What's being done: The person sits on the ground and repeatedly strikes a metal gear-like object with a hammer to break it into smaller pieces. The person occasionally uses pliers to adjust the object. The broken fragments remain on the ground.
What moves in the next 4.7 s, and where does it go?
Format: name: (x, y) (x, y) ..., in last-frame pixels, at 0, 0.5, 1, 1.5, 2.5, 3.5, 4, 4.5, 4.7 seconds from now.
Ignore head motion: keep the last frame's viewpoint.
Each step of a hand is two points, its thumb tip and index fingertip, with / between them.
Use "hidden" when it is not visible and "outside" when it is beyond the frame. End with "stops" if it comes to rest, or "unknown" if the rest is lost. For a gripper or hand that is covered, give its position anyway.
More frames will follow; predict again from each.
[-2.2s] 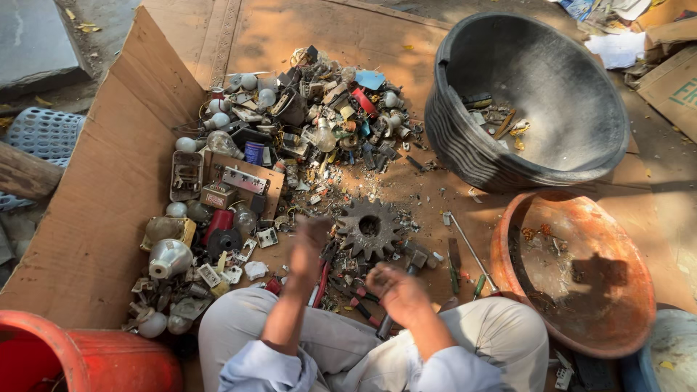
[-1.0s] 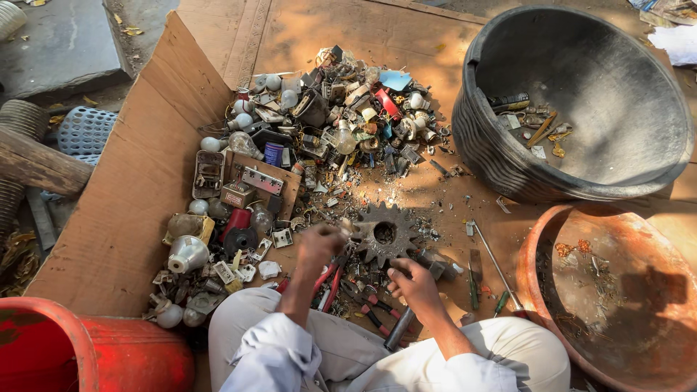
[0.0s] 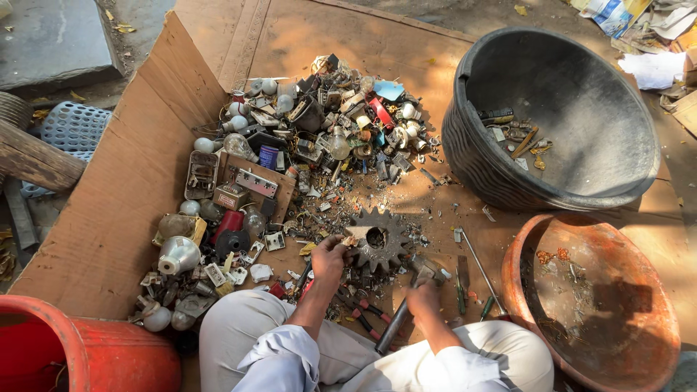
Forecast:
metal hammer: (407, 305) (416, 288) (374, 257) (379, 258) (415, 272) (397, 288) stops
small scrap electrical component: (347, 242) (348, 238) (346, 239) (349, 236) (353, 233) (364, 257) hidden hidden hidden
left hand: (344, 242)/(347, 238) (347, 244)/(344, 245) (346, 244)/(344, 244) (348, 245)/(344, 245) (353, 242)/(356, 233) (356, 249)/(359, 250) (348, 242)/(347, 238) (349, 236)/(344, 237) (304, 220)/(298, 226)
right hand: (405, 285)/(417, 279) (414, 277)/(414, 280) (373, 273)/(381, 250) (376, 273)/(386, 252) (415, 268)/(412, 275) (375, 267)/(370, 258) (466, 261)/(459, 261) (395, 260)/(394, 257) (391, 261)/(388, 260)

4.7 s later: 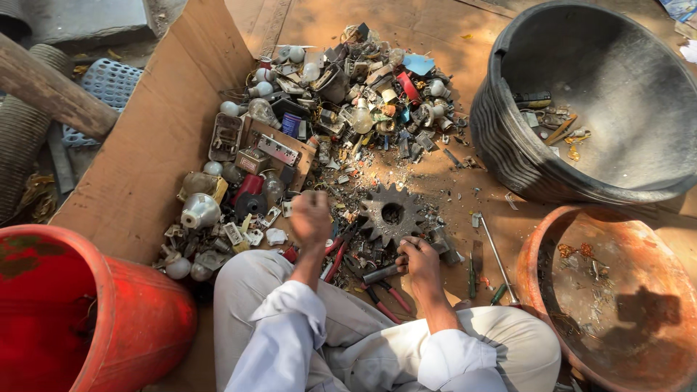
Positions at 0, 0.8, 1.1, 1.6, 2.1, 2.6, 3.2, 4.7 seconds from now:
metal hammer: (394, 269) (412, 266) (421, 260) (404, 229) (424, 207) (395, 205) (414, 209) (375, 233)
small scrap electrical component: hidden (373, 217) (369, 213) (365, 212) (365, 210) (366, 210) (364, 213) (359, 210)
left hand: (322, 193)/(315, 198) (368, 219)/(371, 213) (366, 219)/(367, 212) (363, 215)/(361, 206) (361, 217)/(361, 204) (358, 220)/(361, 204) (359, 228)/(362, 212) (361, 221)/(356, 210)
right hand: (405, 241)/(402, 240) (412, 258)/(420, 257) (427, 252)/(426, 255) (399, 251)/(409, 246) (426, 247)/(428, 240) (416, 244)/(427, 224) (428, 250)/(433, 241) (387, 253)/(399, 241)

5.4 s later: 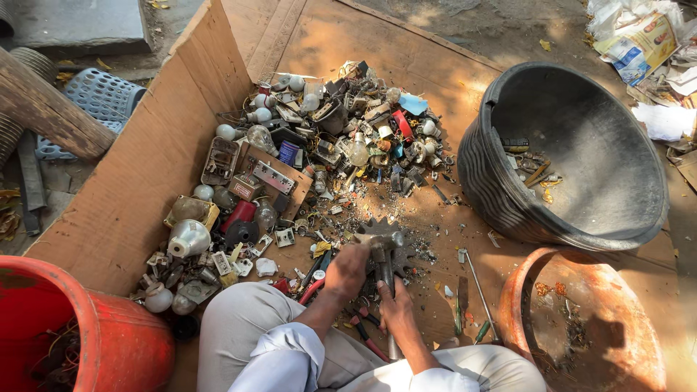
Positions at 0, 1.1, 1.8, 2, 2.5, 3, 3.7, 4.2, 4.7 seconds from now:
small scrap electrical component: (367, 243) (360, 249) (353, 251) (357, 249) (356, 243) (359, 245) stops
left hand: (361, 259)/(367, 252) (354, 249)/(351, 259) (355, 254)/(351, 254) (357, 252)/(353, 246) (349, 251)/(352, 239) stops
right hand: (380, 283)/(379, 282) (380, 289)/(389, 276) (383, 284)/(381, 282) (382, 284)/(385, 277) (378, 286)/(390, 272) stops

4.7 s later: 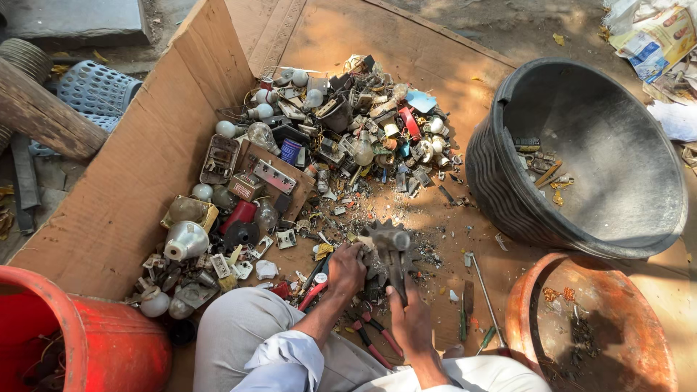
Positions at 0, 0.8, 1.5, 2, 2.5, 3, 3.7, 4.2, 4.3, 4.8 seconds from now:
metal hammer: (396, 275) (389, 281) (394, 278) (397, 280) (435, 288) (417, 303) stops
small scrap electrical component: (365, 249) (359, 254) (362, 253) (359, 250) (359, 254) (383, 275) (351, 309) (360, 289) (357, 288) (363, 286)
left hand: (354, 255)/(358, 242) (356, 258)/(356, 244) (354, 258)/(357, 246) (354, 258)/(357, 245) (357, 256)/(358, 246) (372, 279)/(377, 269) (348, 304)/(354, 308) (357, 288)/(364, 293) (356, 289)/(365, 295) (358, 281)/(358, 282)
right hand: (392, 288)/(399, 275) (384, 290)/(393, 277) (388, 292)/(398, 277) (392, 293)/(401, 280) (424, 285)/(424, 289) (397, 279)/(391, 273) (360, 310)/(354, 306) (370, 294)/(366, 286) (371, 294)/(367, 284) (388, 290)/(385, 283)

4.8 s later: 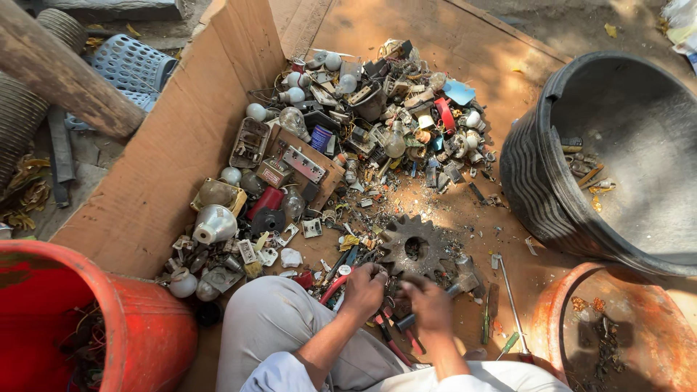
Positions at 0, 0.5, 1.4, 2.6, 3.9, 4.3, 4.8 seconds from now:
metal hammer: (446, 295) (446, 295) (446, 295) (446, 295) (469, 286) (431, 276) (432, 278)
small scrap electrical component: (387, 279) (351, 236) (349, 236) (351, 243) (393, 245) stops
left hand: (382, 273)/(381, 274) (350, 236)/(353, 235) (352, 236)/(354, 234) (357, 243)/(360, 242) (389, 248)/(390, 240) stops
right hand: (412, 285)/(409, 277) (580, 315)/(577, 313) (380, 234)/(382, 234) (494, 289)/(488, 279) (453, 292)/(464, 279) (424, 290)/(441, 263) (423, 291)/(440, 265)

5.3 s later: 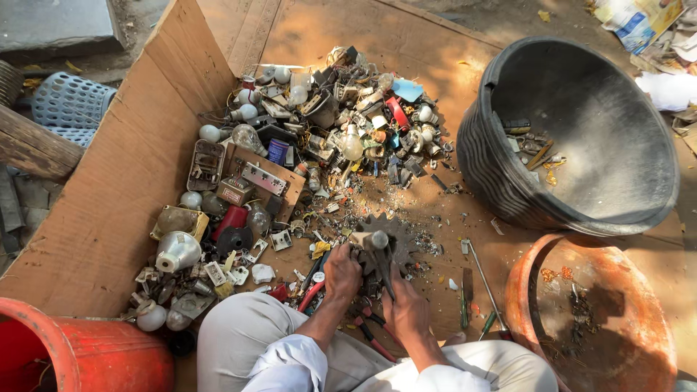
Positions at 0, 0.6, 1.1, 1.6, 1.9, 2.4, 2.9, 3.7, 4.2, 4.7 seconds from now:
metal hammer: (386, 274) (396, 276) (388, 276) (388, 277) (386, 273) (392, 276) (391, 279) (409, 276) (407, 270) (443, 296)
small scrap electrical component: (356, 250) (358, 251) (355, 252) (355, 253) (354, 250) (356, 251) (354, 252) (355, 251) (389, 269) (389, 293)
left hand: (355, 253)/(354, 252) (355, 252)/(353, 250) (357, 252)/(351, 254) (357, 251)/(352, 255) (357, 251)/(354, 255) (358, 253)/(355, 257) (356, 254)/(354, 260) (358, 251)/(354, 254) (385, 282)/(390, 266) (382, 291)/(380, 285)
right hand: (389, 293)/(398, 265) (389, 291)/(402, 263) (390, 293)/(400, 267) (386, 295)/(397, 267) (387, 291)/(397, 262) (389, 296)/(400, 267) (388, 293)/(399, 264) (398, 287)/(406, 266) (412, 275)/(409, 274) (400, 296)/(390, 301)

